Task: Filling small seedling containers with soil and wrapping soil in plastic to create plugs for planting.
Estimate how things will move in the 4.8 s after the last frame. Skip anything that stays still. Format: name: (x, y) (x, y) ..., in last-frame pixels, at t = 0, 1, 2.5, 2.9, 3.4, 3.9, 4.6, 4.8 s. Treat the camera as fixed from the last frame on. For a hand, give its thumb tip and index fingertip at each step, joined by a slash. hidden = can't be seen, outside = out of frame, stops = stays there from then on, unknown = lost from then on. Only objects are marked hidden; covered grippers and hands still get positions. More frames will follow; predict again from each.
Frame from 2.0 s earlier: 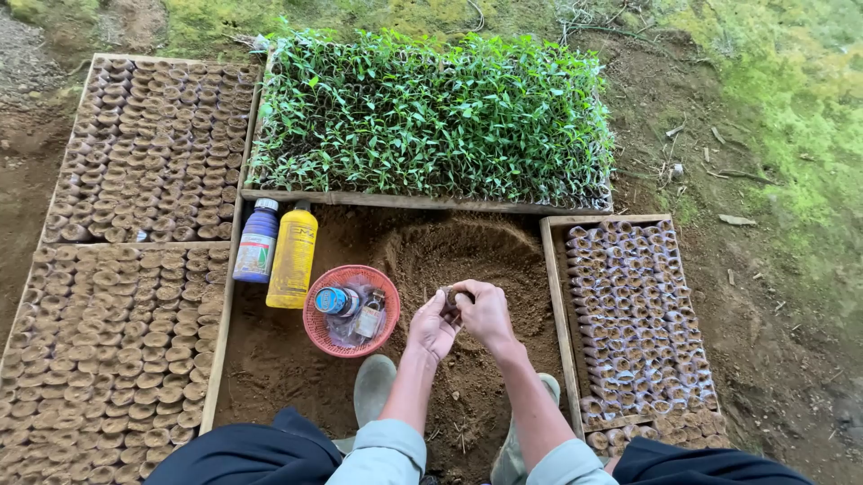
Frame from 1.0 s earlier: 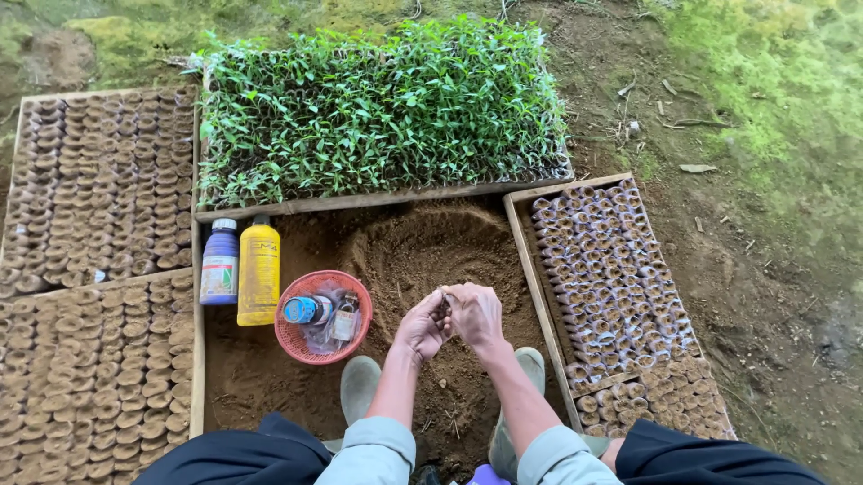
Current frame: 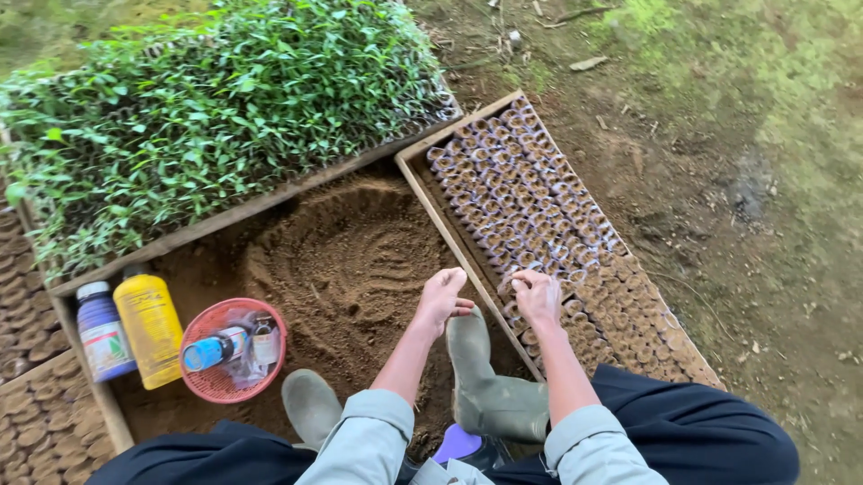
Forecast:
soil-filled plastic plug: (514, 284) hidden (505, 301) stops
left hand: (464, 274)/(463, 273) (525, 281)/(519, 314) (328, 344)/(332, 340) (311, 349)/(315, 339) (298, 344)/(299, 338) (265, 407)/(267, 401) (271, 427)/(274, 423) (297, 354)/(299, 353)
right hand: (515, 281)/(512, 277) (508, 292)/(510, 297) (309, 316)/(312, 316) (254, 331)/(256, 329) (245, 323)/(250, 326) (246, 336)/(247, 338) (246, 328)/(250, 332) (248, 335)/(250, 332)

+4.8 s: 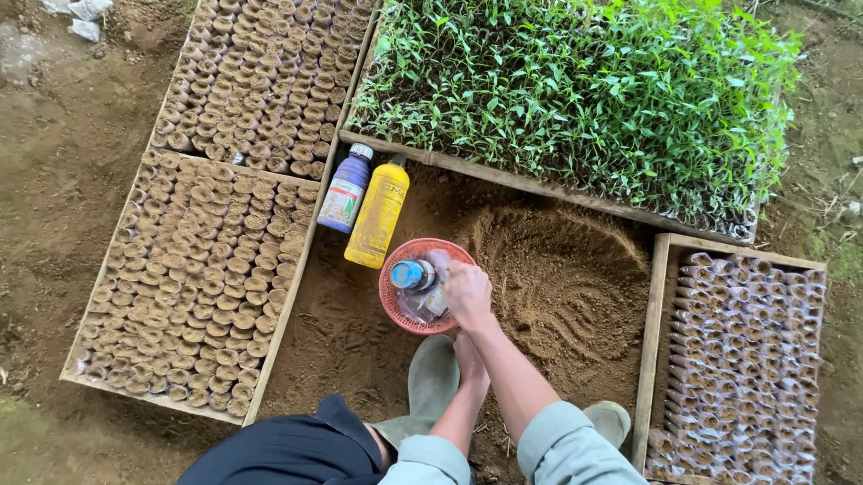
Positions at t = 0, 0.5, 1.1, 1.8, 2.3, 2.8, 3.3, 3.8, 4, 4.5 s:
small clear plastic seedling bag: hidden (461, 274) (479, 286) (542, 329) (562, 344) (563, 350) (557, 345) (574, 347) (574, 346) (569, 351)
left hand: (471, 332)/(471, 330) (484, 329)/(484, 329) (464, 302)/(465, 311) (529, 316)/(534, 325) (541, 317)/(544, 332) (551, 336)/(550, 333) (548, 336)/(543, 327) (549, 342)/(549, 335) (581, 361)/(578, 349) (574, 353)/(561, 359)
right hand: (444, 281)/(445, 279) (456, 275)/(454, 264) (492, 296)/(496, 285) (570, 337)/(561, 331) (580, 341)/(571, 351) (582, 338)/(576, 362) (576, 347)/(572, 359) (576, 356)/(575, 359) stops

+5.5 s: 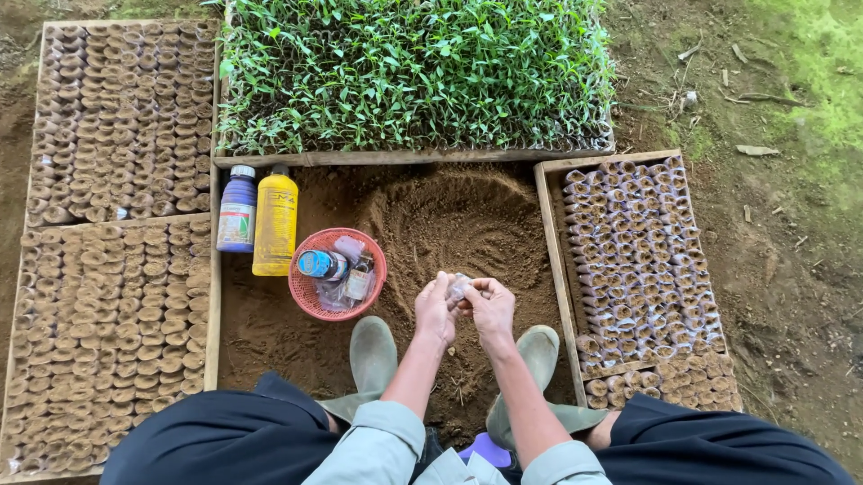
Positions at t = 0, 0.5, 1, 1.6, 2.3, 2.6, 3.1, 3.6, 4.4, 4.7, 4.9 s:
small clear plastic seedling bag: (458, 287) (460, 280) (454, 270) (453, 263) (460, 262) (462, 262) (464, 264) (465, 262) (471, 266) (478, 270) (477, 270)
left hand: (441, 271)/(449, 277) (450, 269)/(452, 272) (441, 262)/(444, 266) (438, 253)/(443, 257) (445, 253)/(449, 257) (448, 255)/(451, 259) (450, 254)/(453, 257) (451, 253)/(456, 253) (459, 256)/(465, 251) (466, 256)/(472, 253) (466, 257)/(473, 258)
right hand: (465, 287)/(468, 284) (464, 283)/(468, 280) (512, 232)/(514, 223) (506, 235)/(506, 230) (481, 258)/(475, 250) (481, 262)/(473, 253) (483, 263)/(476, 253) (489, 259)/(485, 254) (478, 269)/(477, 273) (482, 267)/(484, 255) (483, 263)/(481, 259)

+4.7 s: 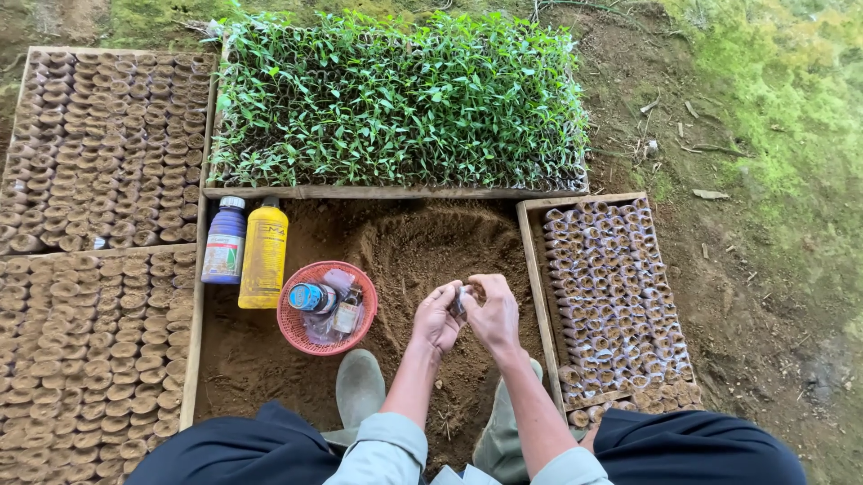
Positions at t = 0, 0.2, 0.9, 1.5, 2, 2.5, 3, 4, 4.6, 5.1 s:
small clear plastic seedling bag: (461, 299) (460, 300) (454, 301) (444, 295) (447, 289) (454, 288) stops
left hand: (449, 285)/(455, 282) (449, 286)/(456, 287) (443, 290)/(445, 293) (431, 284)/(436, 286) (433, 278)/(439, 280) (439, 276)/(442, 280) (439, 275)/(443, 279) (441, 277)/(445, 281) (447, 278)/(457, 282) (443, 275)/(453, 276)
right hand: (466, 297)/(468, 285) (468, 293)/(466, 289) (461, 288)/(465, 284) (477, 252)/(483, 233) (474, 309)/(474, 302) (476, 281)/(473, 275) (476, 288)/(470, 280) (472, 286)/(462, 273) (459, 281)/(457, 275) (461, 294)/(462, 299)

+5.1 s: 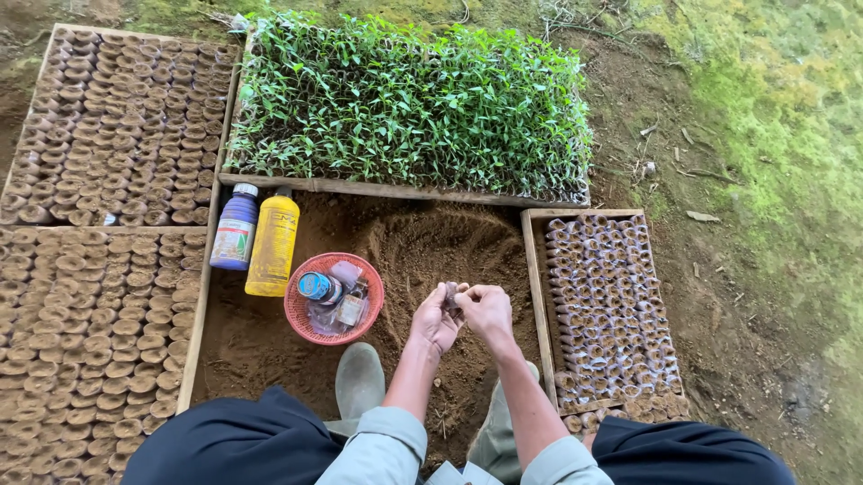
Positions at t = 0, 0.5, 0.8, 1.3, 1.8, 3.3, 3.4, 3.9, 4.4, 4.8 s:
left hand: (439, 282)/(448, 283) (444, 288)/(450, 284) (440, 288)/(444, 285) (440, 293)/(452, 297) (437, 290)/(441, 293) (428, 280)/(436, 278) (430, 281)/(437, 278) (434, 285)/(440, 282) (438, 285)/(442, 283) (424, 287)/(431, 286)
right hand: (456, 300)/(457, 306) (468, 296)/(466, 298) (450, 310)/(452, 303) (455, 303)/(455, 300) (451, 306)/(454, 298) (473, 304)/(473, 298) (482, 296)/(479, 292) (464, 290)/(458, 283) (469, 290)/(459, 282) (468, 285)/(464, 273)

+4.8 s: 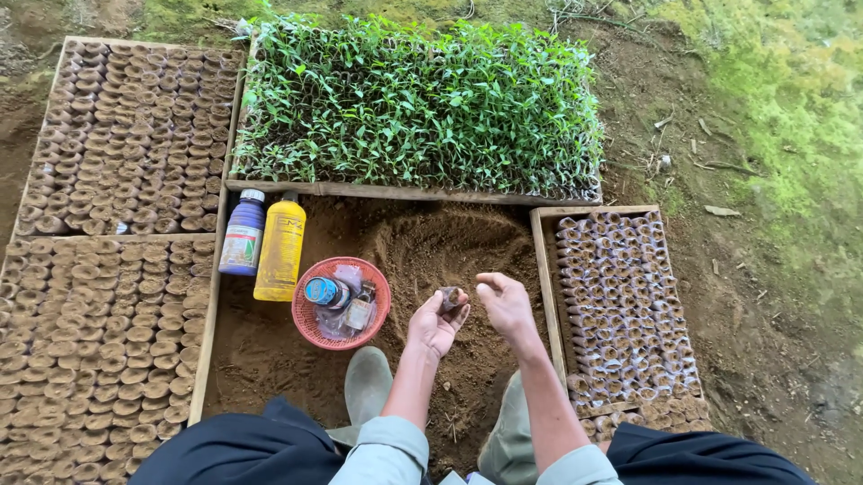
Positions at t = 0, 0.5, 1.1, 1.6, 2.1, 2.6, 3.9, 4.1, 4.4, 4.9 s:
left hand: (437, 290)/(444, 290) (430, 293)/(439, 292) (434, 292)/(442, 292) (443, 292)/(450, 291) (446, 293)/(451, 294) (443, 291)/(451, 295) (454, 291)/(462, 286) (447, 295)/(456, 296) (424, 292)/(438, 289) (437, 287)/(446, 283)
right hand: (481, 290)/(477, 277) (460, 317)/(481, 297) (462, 336)/(462, 331) (483, 298)/(478, 290) (476, 300)/(466, 291) (475, 298)/(465, 285) (460, 301)/(459, 295) (464, 295)/(464, 292) (478, 322)/(486, 311) (464, 338)/(461, 333)

